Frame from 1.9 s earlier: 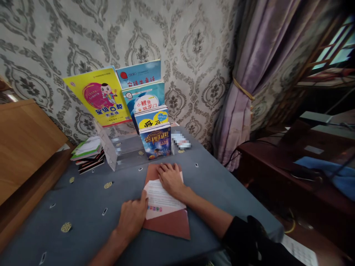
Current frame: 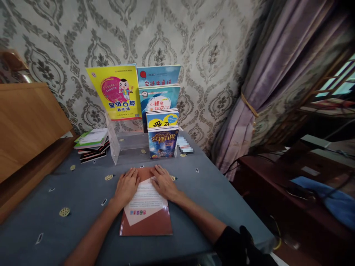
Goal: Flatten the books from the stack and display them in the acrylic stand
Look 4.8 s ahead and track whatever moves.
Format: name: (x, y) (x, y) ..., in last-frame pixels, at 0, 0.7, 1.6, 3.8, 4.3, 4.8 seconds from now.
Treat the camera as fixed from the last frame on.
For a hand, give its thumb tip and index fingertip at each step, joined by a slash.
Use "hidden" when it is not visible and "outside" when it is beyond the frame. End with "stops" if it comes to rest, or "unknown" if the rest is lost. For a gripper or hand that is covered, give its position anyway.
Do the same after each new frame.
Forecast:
reddish-brown book: (145, 198) (146, 197) (147, 196) (145, 185) (139, 183) (131, 165)
left hand: (137, 177)/(138, 171) (155, 178)/(156, 169) (165, 197)/(168, 188) (130, 182)/(126, 181) (124, 178)/(115, 168) unknown
right hand: (153, 179)/(150, 170) (163, 163)/(158, 160) (161, 166)/(157, 165) unknown

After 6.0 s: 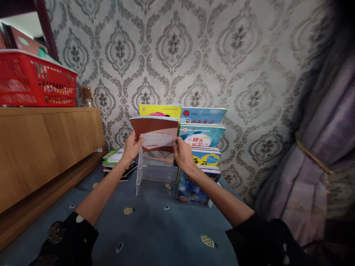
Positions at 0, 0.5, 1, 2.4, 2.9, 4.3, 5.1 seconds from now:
reddish-brown book: (157, 135) (154, 135) (158, 143) (160, 144) (159, 147) stops
thin white booklet: (117, 156) (117, 156) (117, 156) (117, 156) (125, 156) (121, 158) (108, 226)
left hand: (143, 139)/(143, 130) (141, 140)/(142, 132) (142, 141)/(141, 142) (144, 143)/(144, 143) (125, 158)/(125, 155) (122, 171)/(124, 170) (101, 236)/(102, 240)
right hand: (174, 143)/(172, 145) (172, 143)/(169, 144) (170, 152)/(171, 136) (160, 218)/(154, 212) (159, 218)/(153, 215) stops

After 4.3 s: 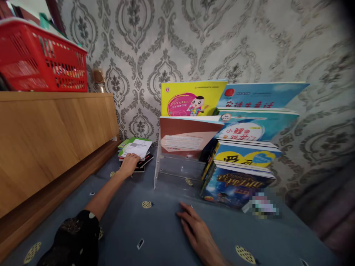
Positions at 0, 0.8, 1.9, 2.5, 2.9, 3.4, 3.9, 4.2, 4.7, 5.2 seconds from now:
thin white booklet: (138, 149) (127, 226) outside stops
left hand: (138, 162)/(140, 161) (121, 236)/(122, 239) (185, 263)/(175, 233) (190, 243)/(187, 223) (188, 242)/(187, 223) (181, 238)/(178, 219) (190, 242)/(190, 224) (198, 244)/(201, 226) (187, 235)/(188, 223) (175, 230)/(172, 218)
right hand: (182, 219)/(175, 215) (181, 220)/(173, 215) (202, 249)/(191, 234) (202, 250)/(190, 233) (195, 245)/(185, 224) (198, 243)/(191, 224) (205, 240)/(195, 215) (207, 239)/(196, 213) (204, 239)/(195, 218) (205, 239)/(194, 219)

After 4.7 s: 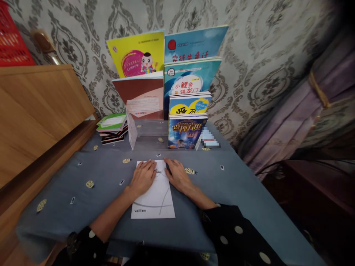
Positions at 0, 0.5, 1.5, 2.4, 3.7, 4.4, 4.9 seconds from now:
left hand: (155, 170)/(157, 164) (147, 169)/(146, 164) (162, 169)/(168, 163) (161, 171)/(171, 169) (164, 188)/(174, 184) (164, 226)/(176, 217) (152, 229)/(167, 220)

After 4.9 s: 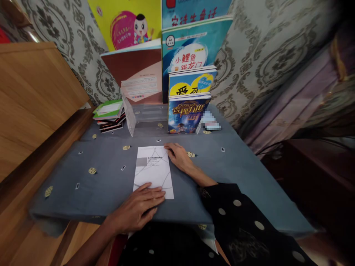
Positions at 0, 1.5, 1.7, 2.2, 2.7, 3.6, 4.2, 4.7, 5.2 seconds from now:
thin white booklet: (153, 171) (153, 171) (153, 171) (153, 171) (153, 171) (153, 171) (150, 169) (148, 171) (141, 146)
left hand: (154, 207)/(168, 199) (137, 151)/(146, 149) (137, 151)/(146, 149) (137, 151)/(146, 149) (144, 156)/(146, 147) (169, 223)/(175, 192) (143, 183)/(140, 166) (137, 161)/(137, 155) (144, 151)/(141, 138)
right hand: (168, 151)/(162, 147) (134, 185)/(127, 179) (133, 197)/(125, 189) (149, 167)/(144, 158) (160, 159)/(156, 150) (160, 158)/(157, 149) (160, 158)/(157, 150) (161, 158)/(159, 149) (172, 142)/(168, 139)

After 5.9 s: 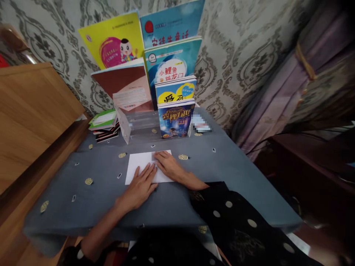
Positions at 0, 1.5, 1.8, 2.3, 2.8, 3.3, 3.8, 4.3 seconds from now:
left hand: (157, 183)/(158, 168) (141, 160)/(139, 151) (157, 166)/(155, 154) (143, 174)/(150, 167) (142, 162)/(141, 153) (155, 159)/(156, 149) (151, 157)/(158, 150) (151, 156)/(153, 145)
right hand: (156, 161)/(152, 158) (165, 161)/(163, 152) (166, 162)/(163, 152) (169, 169)/(168, 160) (162, 192)/(164, 181) (159, 193)/(161, 181) (158, 167)/(156, 162) (153, 153)/(151, 148)

